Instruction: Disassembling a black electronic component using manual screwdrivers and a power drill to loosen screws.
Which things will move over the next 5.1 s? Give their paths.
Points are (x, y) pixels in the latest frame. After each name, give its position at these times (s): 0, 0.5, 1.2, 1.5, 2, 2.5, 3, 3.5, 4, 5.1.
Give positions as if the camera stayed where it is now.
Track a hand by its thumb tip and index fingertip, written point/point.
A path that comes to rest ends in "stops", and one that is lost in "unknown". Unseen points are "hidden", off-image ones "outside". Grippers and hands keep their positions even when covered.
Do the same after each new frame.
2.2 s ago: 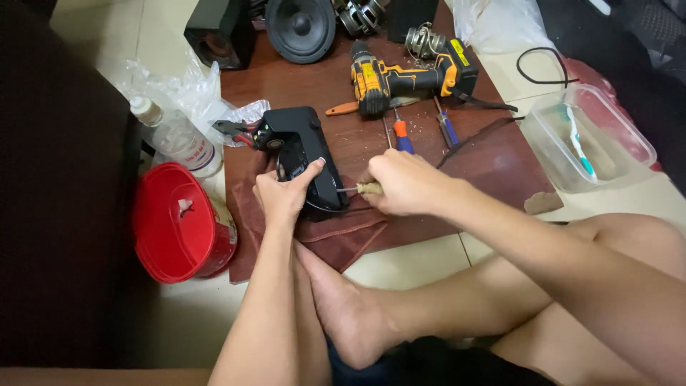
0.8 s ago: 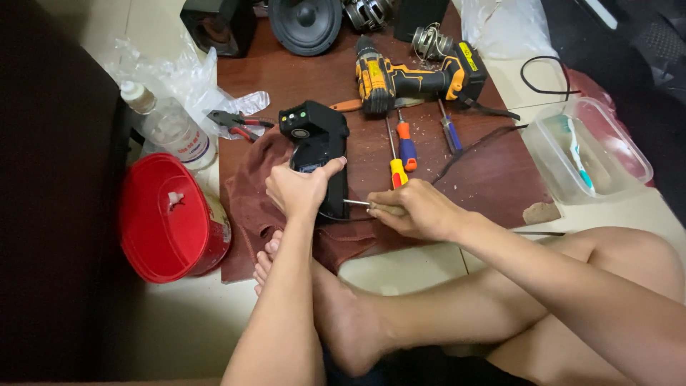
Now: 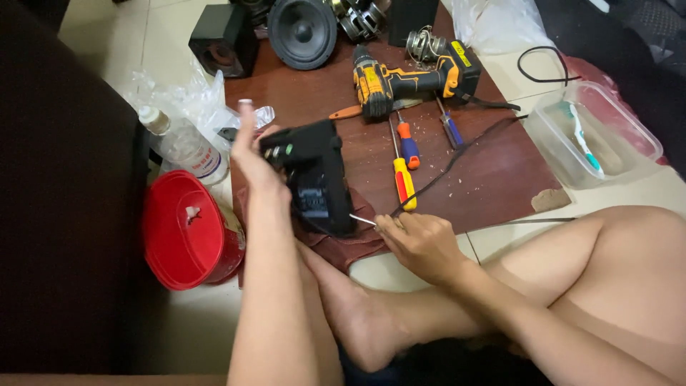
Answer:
black L-shaped electronic device: (314, 174) (330, 183) (358, 151) (368, 147) (400, 133) (395, 125) (350, 142) (359, 155) (365, 151) (401, 109)
screwdriver with tan wrapped handle: (384, 224) (384, 221) (310, 181) stops
left hand: (245, 104)/(277, 139) (288, 143)/(286, 142) (292, 122)/(332, 108) (309, 134)/(338, 118) (353, 135)/(362, 126) (336, 152)/(363, 149) (318, 160)/(337, 151) (308, 161)/(335, 173) (302, 157)/(328, 167) (326, 125)/(345, 137)
right hand: (382, 226)/(380, 220) (387, 219)/(389, 195) (394, 125)/(387, 139) (392, 114)/(385, 138) (411, 96)/(404, 122) (396, 81)/(398, 106) (362, 95)/(367, 119) (375, 107)/(373, 124) (384, 111)/(379, 117) (434, 93)/(422, 96)

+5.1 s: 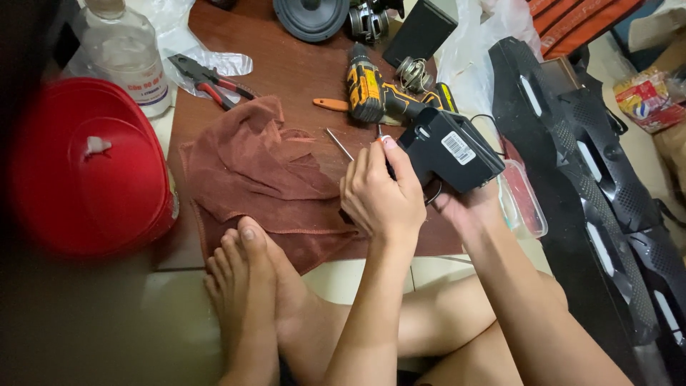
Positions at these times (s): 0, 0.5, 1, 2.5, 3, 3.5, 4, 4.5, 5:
black L-shaped electronic device: (447, 153) (425, 150) (417, 150) (356, 179) (366, 176) (322, 188) (336, 194) (358, 201) (359, 160)
screwdriver with tan wrapped handle: (422, 216) (422, 216) (422, 216) hidden hidden (472, 251) (459, 273) (465, 261) (538, 214)
left hand: (388, 141)/(394, 160) (364, 148)/(373, 161) (353, 148)/(369, 164) (305, 176)/(332, 183) (316, 158)/(334, 187) (279, 165)/(288, 188) (318, 154)/(294, 175) (407, 134)/(372, 116) (400, 120)/(330, 117)
right hand: (464, 149)/(450, 146) (451, 150)/(436, 145) (438, 146)/(434, 155) (395, 154)/(372, 141) (417, 167)/(387, 138) (425, 253)/(430, 221) (409, 271)/(403, 261) (416, 258)/(412, 243) (453, 200)/(455, 196)

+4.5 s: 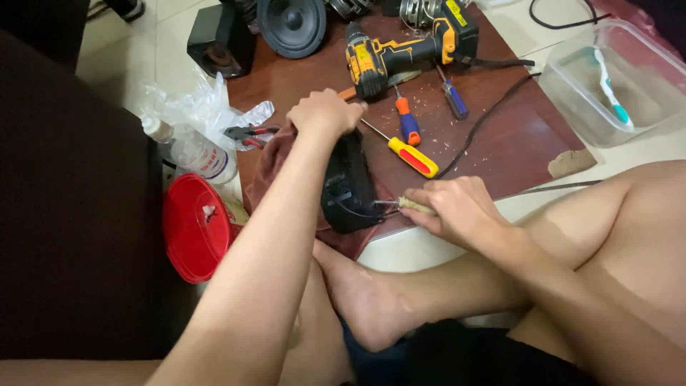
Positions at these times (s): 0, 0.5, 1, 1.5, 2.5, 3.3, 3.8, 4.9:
black L-shaped electronic device: (347, 182) (322, 151) (320, 191) (329, 188) stops
screwdriver with tan wrapped handle: (412, 205) (405, 140) (386, 182) (377, 176) (387, 177) (387, 162) (410, 176) (396, 175)
left hand: (353, 106)/(327, 106) (317, 108)/(295, 127) (287, 147)/(284, 164) (284, 159)/(288, 181) (279, 155)/(286, 182) (285, 159)/(280, 180) (295, 170)/(292, 179) (297, 173)/(293, 180)
right hand: (413, 212)/(409, 199) (406, 147)/(408, 142) (390, 200)/(386, 188) (378, 184)/(379, 192) (383, 192)/(385, 180) (386, 172)/(397, 181) (400, 185)/(394, 184) (389, 191)/(403, 197)

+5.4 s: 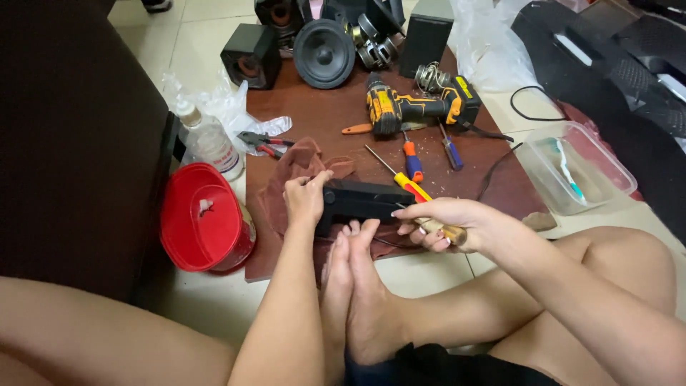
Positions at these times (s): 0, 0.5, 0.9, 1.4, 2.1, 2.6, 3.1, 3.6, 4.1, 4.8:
screwdriver with tan wrapped handle: (437, 226) (415, 214) (415, 213) (404, 210) (446, 186) (480, 175) (486, 164) (445, 159) (423, 171) (423, 171)
orange and blue screwdriver: (412, 158) (412, 158) (412, 158) (412, 158) (412, 158) (412, 158) (412, 158) (412, 158) (434, 146) (405, 203)
left hand: (330, 173)/(322, 181) (327, 173)/(318, 188) (326, 167)/(307, 187) (325, 169)/(315, 188) (350, 156)/(321, 163) (393, 190)/(364, 191) (395, 184)/(367, 184) (456, 198)/(450, 164) (454, 217)/(437, 151) (343, 156)/(332, 174)
right hand: (398, 213)/(402, 230) (412, 207)/(423, 232) (415, 206)/(422, 232) (411, 206)/(421, 231) (427, 190)/(447, 206) (435, 191)/(436, 201) (447, 177)/(445, 173) (458, 130)/(448, 161) (441, 157)/(446, 166) (403, 209)/(406, 205)

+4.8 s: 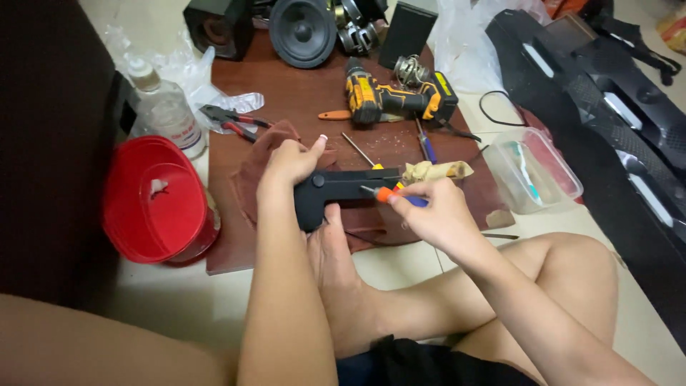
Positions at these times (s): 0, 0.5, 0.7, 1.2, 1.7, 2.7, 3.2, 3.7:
black L-shaped electronic device: (338, 190) (347, 190) (343, 188) (341, 190) (335, 190) (313, 187) stops
orange and blue screwdriver: (394, 197) (388, 180) (386, 183) (385, 178) (375, 175) (368, 127) (365, 103) (373, 109)
left hand: (327, 142)/(312, 161) (335, 167)/(326, 174) (331, 167)/(326, 174) (342, 168)/(327, 168) (332, 167)/(319, 165) (400, 155)/(387, 135) (375, 93)/(376, 110) (375, 121)/(375, 128)
right hand: (394, 203)/(395, 199) (387, 187)/(388, 182) (383, 188)/(386, 182) (390, 183)/(388, 187) (381, 172)/(384, 180) (340, 81)/(361, 98) (425, 40)/(414, 55) (265, 34)/(267, 35)

